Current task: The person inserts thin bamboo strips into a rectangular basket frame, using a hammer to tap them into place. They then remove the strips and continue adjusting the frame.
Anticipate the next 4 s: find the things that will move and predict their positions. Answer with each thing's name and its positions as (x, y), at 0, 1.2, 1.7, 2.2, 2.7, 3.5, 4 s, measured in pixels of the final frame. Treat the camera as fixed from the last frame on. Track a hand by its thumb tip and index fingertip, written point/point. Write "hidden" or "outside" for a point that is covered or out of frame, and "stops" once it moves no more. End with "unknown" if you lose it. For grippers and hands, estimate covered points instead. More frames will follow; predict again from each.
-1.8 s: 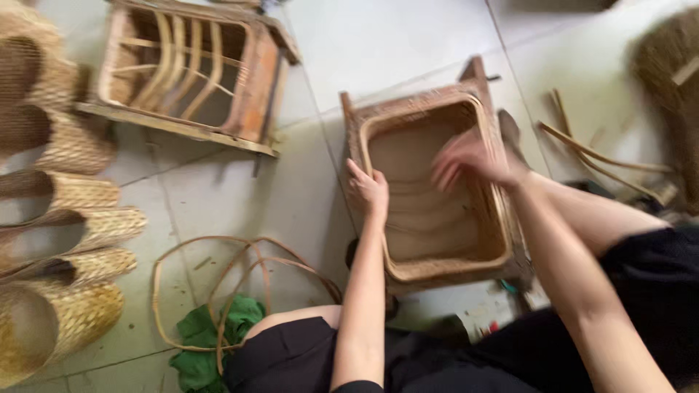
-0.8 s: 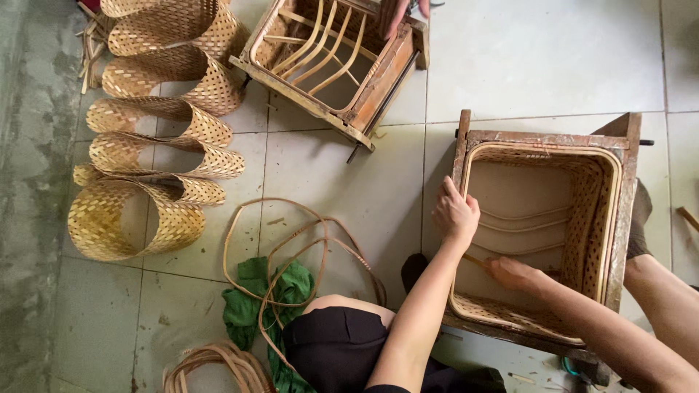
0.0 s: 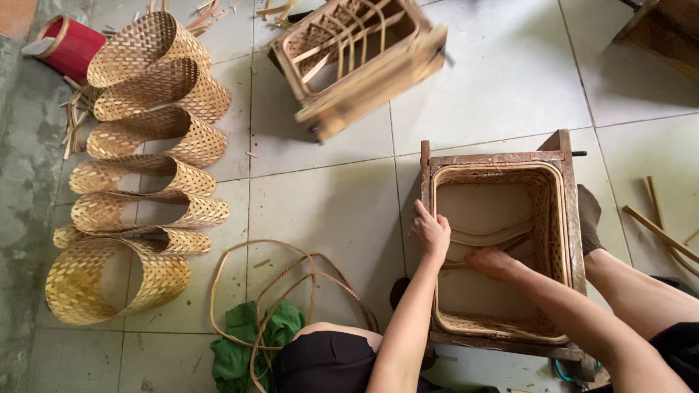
bunch of short bamboo strips: (486, 242) (487, 248) (483, 244) (485, 245) (487, 234) (488, 235) (570, 178)
left hand: (438, 212)/(414, 197) (434, 219)/(414, 203) (432, 218)/(413, 201) (433, 214)/(415, 202) (433, 213)/(417, 203) (436, 212)/(415, 200) (516, 280)/(500, 260)
right hand: (467, 266)/(463, 262) (468, 266)/(453, 256) (458, 276)/(456, 256) (460, 268)/(452, 250) (448, 244)/(456, 233) (455, 234)/(455, 231) (545, 193)/(542, 186)

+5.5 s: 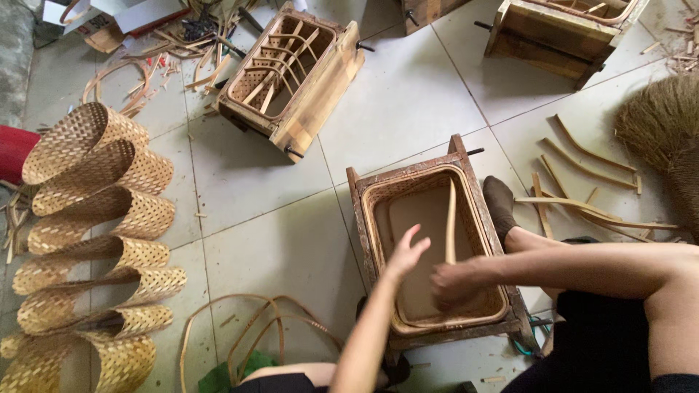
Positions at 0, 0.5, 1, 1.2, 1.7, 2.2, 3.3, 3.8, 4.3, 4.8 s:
dark wooden mold with woven basket: (435, 251) (435, 251) (414, 241) (406, 244) (420, 278) (411, 273) (426, 262) (425, 256) (427, 253) (425, 269)
long curved bamboo strip: (450, 229) (520, 57) (582, 218) stops
dark metal socket wrench: hidden hidden hidden (533, 343) (551, 326) (513, 200) (484, 196) (499, 191) (500, 190) (521, 201)
left hand: (431, 237)/(420, 220) (469, 293)/(460, 280) (415, 357)/(415, 352) (388, 372)/(391, 364) (410, 367)/(426, 348) (356, 208)/(346, 214) (366, 216)/(365, 227) (366, 214)/(365, 223) (366, 212)/(366, 214) (366, 231)/(355, 235)
right hand: (452, 315)/(463, 302) (560, 207)/(552, 194) (552, 308)/(551, 292) (529, 329)/(536, 314) (548, 330)/(559, 318) (503, 197)/(498, 189) (457, 205)/(459, 199) (464, 188)/(461, 179) (461, 188)/(462, 182) (498, 205)/(503, 198)

